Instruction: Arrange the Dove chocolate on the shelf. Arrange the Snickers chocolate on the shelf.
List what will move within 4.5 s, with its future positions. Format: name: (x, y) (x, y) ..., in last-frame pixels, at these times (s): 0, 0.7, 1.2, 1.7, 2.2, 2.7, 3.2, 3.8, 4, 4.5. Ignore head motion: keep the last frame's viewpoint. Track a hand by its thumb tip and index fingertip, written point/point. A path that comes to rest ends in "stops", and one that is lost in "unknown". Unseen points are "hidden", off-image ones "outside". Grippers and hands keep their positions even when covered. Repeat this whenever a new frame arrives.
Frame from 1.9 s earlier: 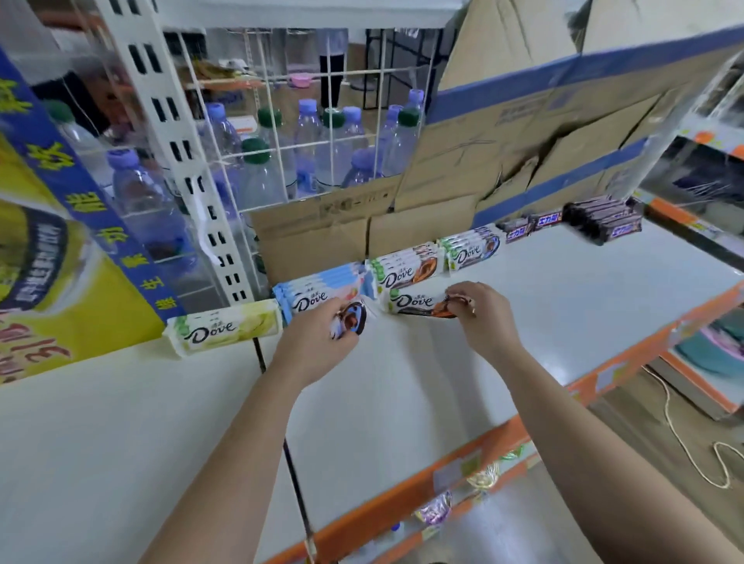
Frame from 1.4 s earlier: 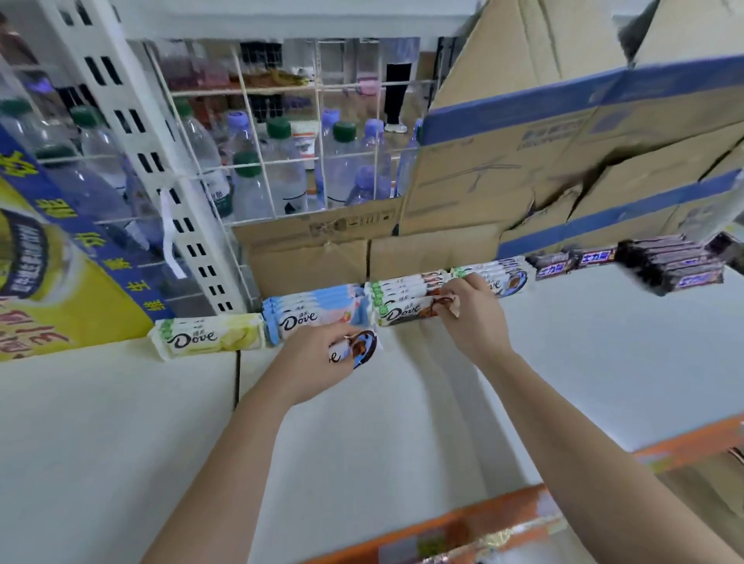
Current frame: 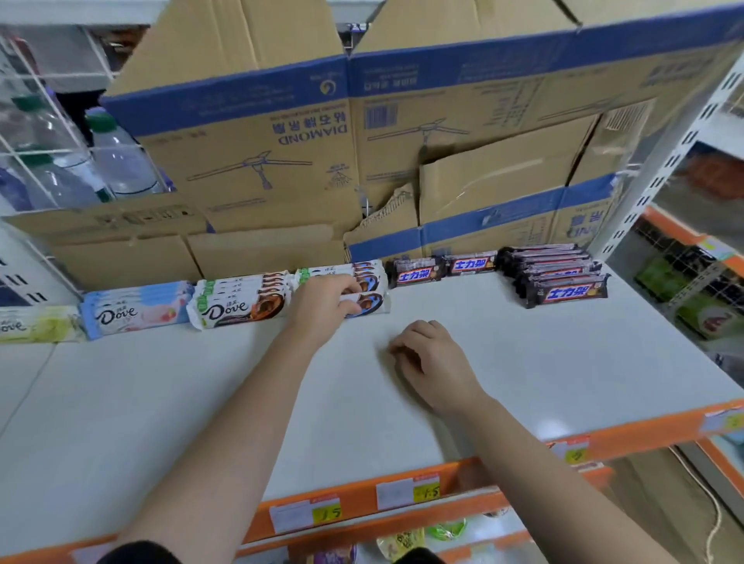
long Snickers bar: hidden hidden outside outside outside outside outside outside outside (125, 456)
left hand: (358, 305)/(360, 291) (299, 300)/(301, 293) outside outside outside outside outside outside outside (17, 403)/(14, 399)
right hand: (407, 359)/(393, 351) (370, 346)/(358, 345) (62, 444)/(50, 442) outside outside outside outside outside outside (126, 437)/(136, 413)

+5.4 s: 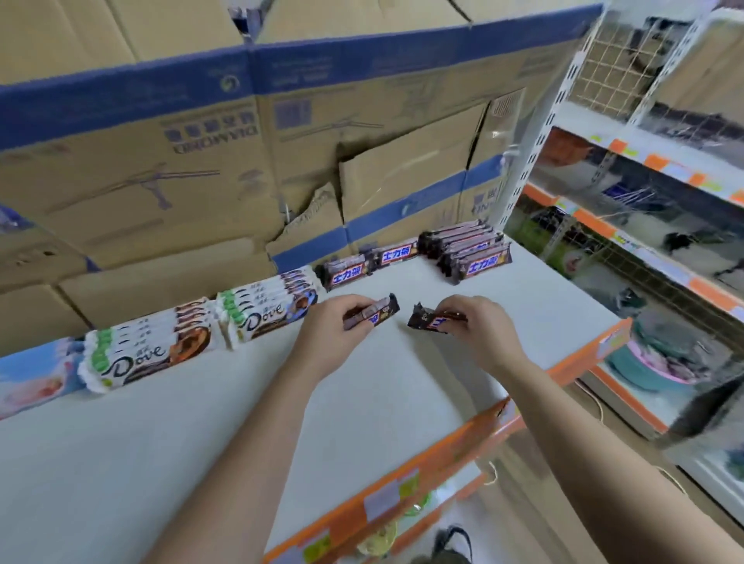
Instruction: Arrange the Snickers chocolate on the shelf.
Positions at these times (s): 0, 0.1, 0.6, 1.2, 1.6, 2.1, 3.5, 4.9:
long Snickers bar: (437, 320) (452, 307) (476, 269) (488, 264) stops
medium Snickers bar: (371, 313) (392, 305) (414, 302) (405, 257) stops
left hand: (368, 323)/(378, 306) (390, 314)/(399, 297) (413, 313)/(418, 296) (397, 263)/(392, 251) (402, 259)/(396, 251) (387, 280)/(375, 269) unknown
right hand: (443, 324)/(437, 315) (458, 310)/(453, 303) (477, 269)/(472, 260) (463, 301)/(454, 305) (461, 300)/(454, 303) (446, 299)/(435, 299) outside unknown

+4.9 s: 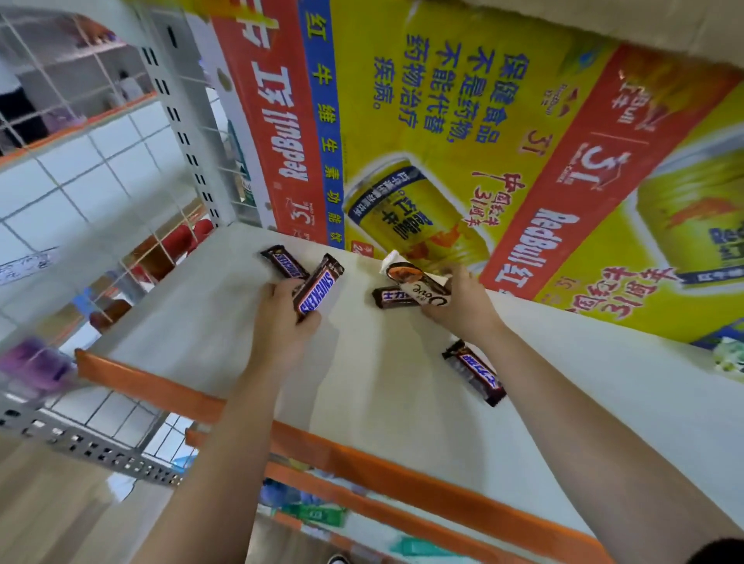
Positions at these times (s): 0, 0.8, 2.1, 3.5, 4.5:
long Snickers bar: (316, 288) outside outside outside outside
white and brown Dove bar: (416, 280) outside outside outside outside
left hand: (312, 313)/(305, 287) (711, 414)/(694, 385) outside outside outside
right hand: (422, 306)/(440, 274) outside outside outside outside

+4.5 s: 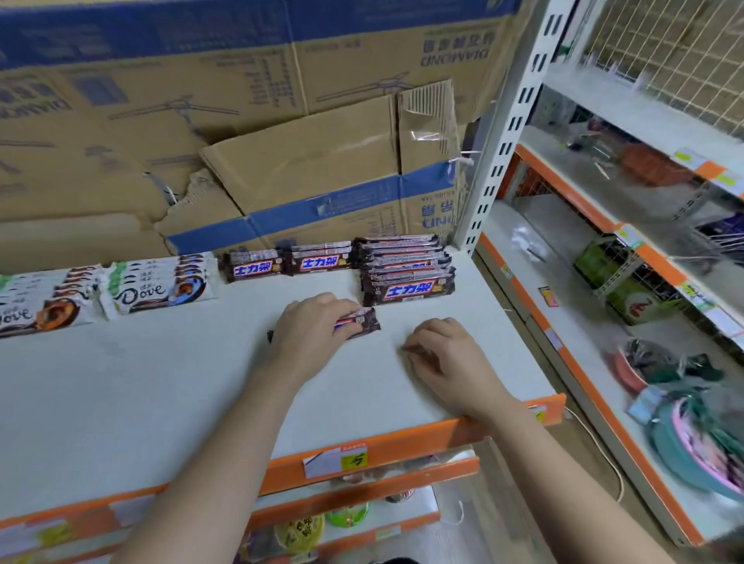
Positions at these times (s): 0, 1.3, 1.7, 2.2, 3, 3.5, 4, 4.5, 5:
long Snickers bar: (339, 324) (412, 297) stops
left hand: (359, 321)/(361, 307) (376, 296)/(373, 285) (104, 375)/(112, 358) outside outside outside outside outside outside
right hand: (415, 358)/(407, 349) (404, 346)/(394, 340) (159, 390)/(154, 382) outside outside outside outside outside outside

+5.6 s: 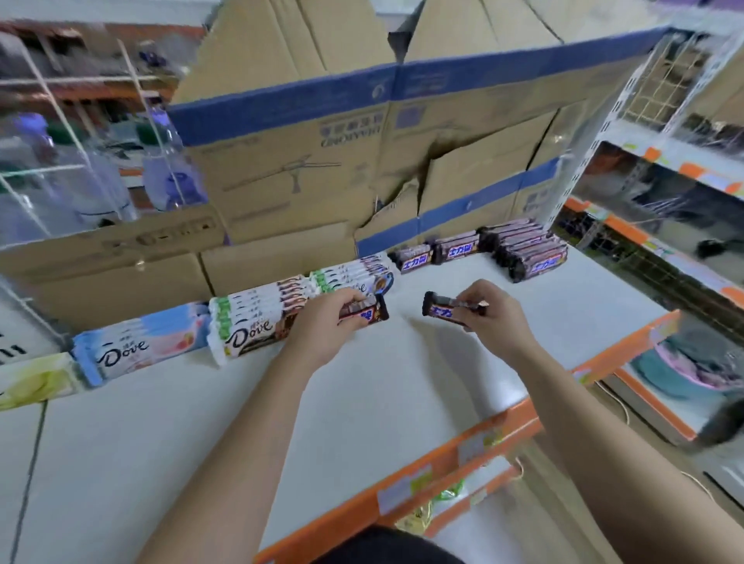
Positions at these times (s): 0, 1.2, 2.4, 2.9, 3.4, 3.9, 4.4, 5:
small Snickers bar: (449, 309) (448, 258) hidden hidden hidden hidden hidden hidden
small Snickers bar: (363, 312) (442, 273) (450, 259) (447, 273) hidden hidden hidden hidden
left hand: (365, 318)/(369, 300) (424, 287)/(421, 271) (418, 267)/(409, 256) (277, 405)/(267, 397) outside unknown
right hand: (459, 316)/(461, 309) (461, 290)/(454, 288) (479, 293)/(469, 293) (346, 365)/(330, 366) outside outside unknown

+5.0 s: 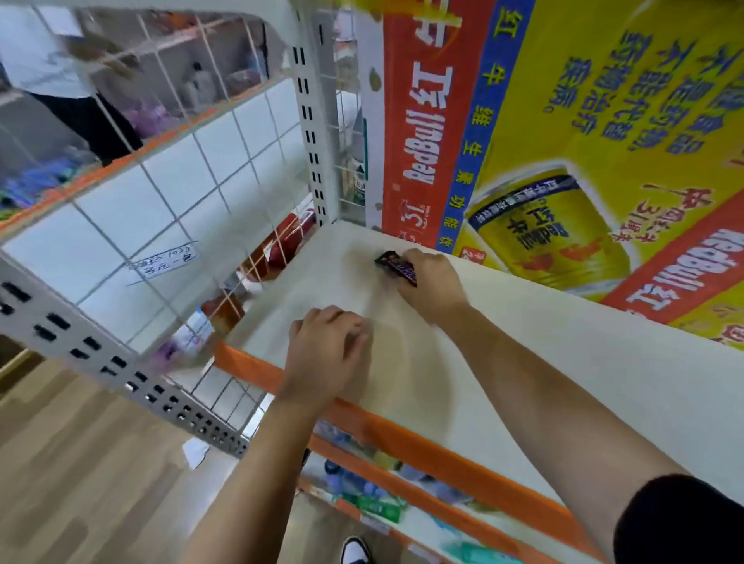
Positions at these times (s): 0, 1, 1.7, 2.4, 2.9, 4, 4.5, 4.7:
small Snickers bar: (398, 267) outside outside outside outside outside stops
left hand: (362, 329)/(363, 328) outside outside outside outside outside outside outside
right hand: (399, 277)/(406, 266) outside outside outside outside outside outside outside

